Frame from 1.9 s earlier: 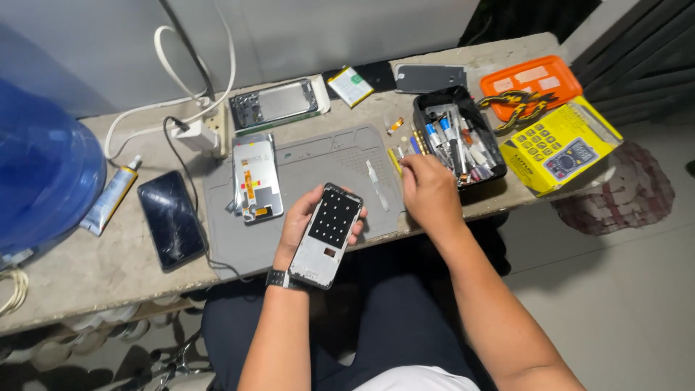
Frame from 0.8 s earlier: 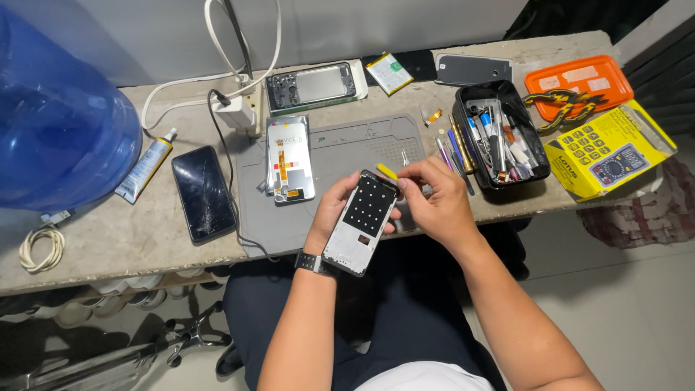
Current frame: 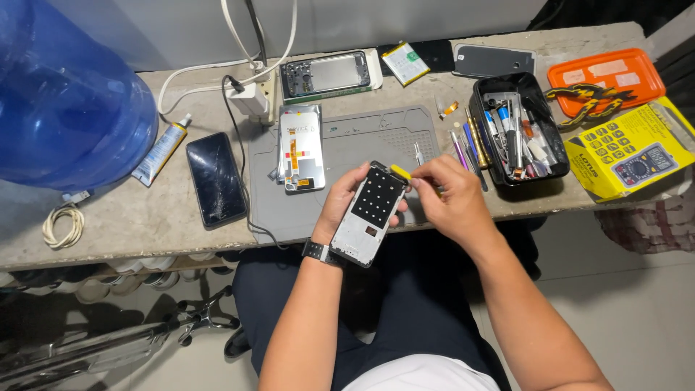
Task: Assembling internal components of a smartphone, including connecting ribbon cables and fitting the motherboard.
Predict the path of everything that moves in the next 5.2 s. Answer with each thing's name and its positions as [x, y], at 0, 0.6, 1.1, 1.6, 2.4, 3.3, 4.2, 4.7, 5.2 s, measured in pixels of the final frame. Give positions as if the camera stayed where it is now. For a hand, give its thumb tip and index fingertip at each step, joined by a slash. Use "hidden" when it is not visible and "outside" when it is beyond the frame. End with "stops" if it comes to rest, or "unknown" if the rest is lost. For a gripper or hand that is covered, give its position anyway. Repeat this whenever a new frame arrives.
phone chassis with black dotted panel: [369, 214] [368, 216] [371, 217] [370, 217] [369, 217] [369, 217] [389, 273] [439, 337] [457, 358]
yellow-handled brush tool: [407, 176] [410, 176] [446, 179] [437, 177] [423, 178] [423, 175] [469, 173] [462, 173] [484, 151]
left hand: [371, 165]/[401, 178] [374, 168]/[396, 182] [375, 170]/[403, 178] [375, 169]/[404, 175] [375, 168]/[397, 178] [376, 169]/[397, 179] [369, 222]/[423, 222] [394, 311]/[473, 306] [395, 352]/[485, 343]
right hand: [414, 179]/[411, 178] [411, 178]/[405, 178] [445, 180]/[439, 178] [427, 178]/[423, 177] [414, 179]/[410, 180] [412, 178]/[406, 178] [472, 179]/[469, 178] [468, 183]/[465, 182] [485, 167]/[488, 156]

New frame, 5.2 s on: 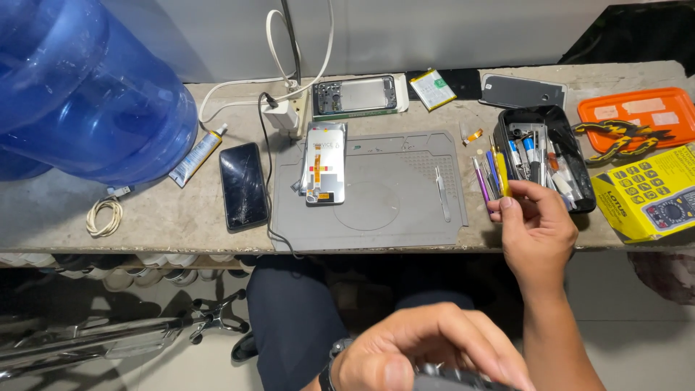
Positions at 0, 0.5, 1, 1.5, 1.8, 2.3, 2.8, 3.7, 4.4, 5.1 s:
phone chassis with black dotted panel: [462, 382] [375, 229] [379, 216] [374, 215] [373, 216] [372, 215] [370, 215] [373, 217] [378, 220] [379, 221]
yellow-handled brush tool: [503, 182] [467, 175] [455, 194] stops
metal tweezers: [442, 193] [442, 193] [442, 193] [442, 193] [442, 193] [442, 193] [442, 193] hidden [426, 176] [414, 176]
left hand: [401, 369]/[492, 372] [355, 188]/[385, 179] [356, 181]/[386, 171] [347, 178]/[378, 166] [346, 178]/[377, 167] [346, 180]/[376, 168] [348, 179]/[376, 168] [350, 180]/[375, 162] [356, 181]/[381, 165] [362, 181]/[383, 167]
right hand: [508, 196]/[511, 185] [464, 194]/[462, 181] [441, 200]/[438, 195] [420, 207]/[414, 204] [423, 208]/[416, 205] [420, 237]/[412, 232] [466, 192]/[464, 186] [443, 206]/[440, 198] [414, 179]/[418, 174] [406, 177]/[413, 170]

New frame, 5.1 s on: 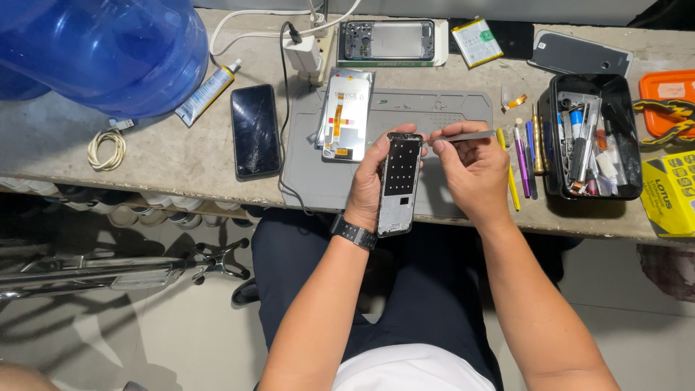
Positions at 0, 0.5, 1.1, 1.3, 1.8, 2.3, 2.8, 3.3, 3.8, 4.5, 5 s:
metal tweezers: [460, 137] [457, 140] [459, 139] [463, 139] [458, 139] [458, 157] [457, 162] [460, 159] [454, 169] [449, 180] [440, 198]
right hand: [438, 140]/[446, 132] [437, 143]/[444, 136] [438, 143]/[446, 135] [440, 141]/[448, 134] [439, 142]/[446, 135] [435, 156]/[441, 151] [436, 161]/[441, 156] [439, 159]/[444, 155] [434, 170]/[439, 165] [430, 182]/[434, 177] [421, 200]/[423, 195]

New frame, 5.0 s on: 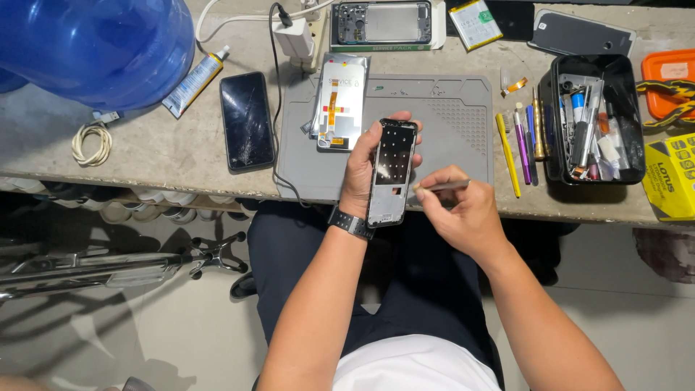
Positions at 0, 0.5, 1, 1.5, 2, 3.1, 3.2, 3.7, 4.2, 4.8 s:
phone chassis with black dotted panel: [392, 173] [393, 171] [394, 167] [397, 159] [399, 153] [397, 153] [396, 152] [398, 152] [397, 153] [389, 148]
metal tweezers: [440, 187] [437, 202] [446, 193] [460, 183] [453, 179] [446, 182] [440, 191] [441, 191] [447, 203] [461, 195]
left hand: [381, 124]/[409, 114] [380, 123]/[407, 113] [381, 118]/[415, 116] [374, 115]/[414, 109] [380, 120]/[420, 126] [388, 121]/[412, 120] [386, 120]/[409, 119] [388, 124]/[412, 122] [384, 130]/[407, 121] [354, 132]/[409, 111]
right hand: [420, 189]/[422, 184] [417, 206]/[418, 203] [423, 196]/[426, 192] [438, 184]/[444, 182] [428, 182]/[435, 177] [427, 184]/[430, 181] [424, 194]/[426, 188] [426, 195]/[427, 191] [426, 200]/[431, 200] [441, 186]/[447, 186]

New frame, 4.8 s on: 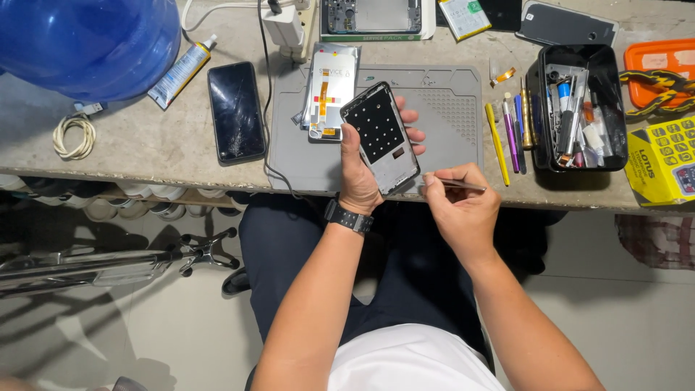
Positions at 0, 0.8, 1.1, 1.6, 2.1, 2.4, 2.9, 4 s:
phone chassis with black dotted panel: [380, 138] [377, 139] [377, 140] [375, 141] [378, 142] [373, 140] [372, 142] [362, 140]
metal tweezers: [452, 184] [433, 193] [432, 192] [427, 195] [425, 201] [427, 204] [426, 203] [418, 201]
left hand: [345, 121]/[400, 100] [328, 129]/[402, 108] [325, 129]/[402, 109] [322, 131]/[400, 112] [325, 135]/[402, 114] [322, 132]/[397, 112] [319, 134]/[396, 113] [307, 131]/[379, 111]
right hand: [431, 175]/[438, 175] [412, 187]/[417, 186] [411, 187]/[414, 186] [405, 193]/[407, 192] [401, 196]/[404, 195] [403, 195]/[407, 191] [403, 198]/[406, 195] [392, 196]/[397, 191]

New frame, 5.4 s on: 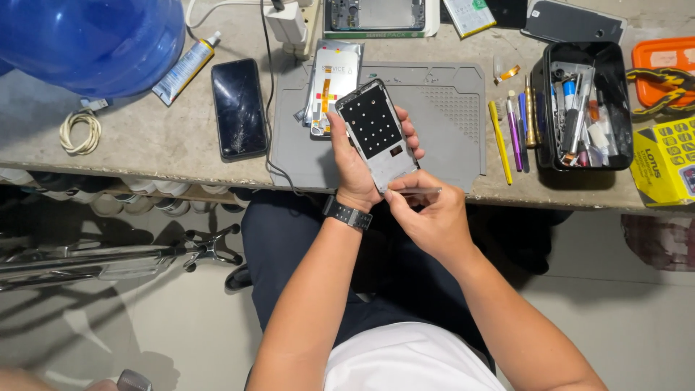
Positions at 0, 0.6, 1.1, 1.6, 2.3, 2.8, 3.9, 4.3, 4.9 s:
phone chassis with black dotted panel: [378, 136] [409, 156] [416, 157] [417, 155] [416, 157] [416, 158] [416, 164] stops
metal tweezers: [413, 191] [459, 185] [414, 202] [410, 202] [416, 196] [416, 197] [435, 174] [437, 172] [436, 178]
left hand: [327, 114]/[404, 114] [391, 117]/[449, 135] [405, 115]/[447, 137] [402, 119]/[444, 136] [397, 117]/[445, 137] [393, 114]/[444, 133] [392, 130]/[438, 146] [396, 126]/[441, 146] [395, 122]/[441, 141]
right hand: [390, 193]/[391, 189] [429, 184]/[430, 175] [387, 200]/[393, 194] [380, 197]/[389, 195] [386, 188]/[396, 186] [385, 191]/[394, 191] [404, 163]/[411, 165] [406, 162]/[413, 162] [404, 167]/[409, 166]

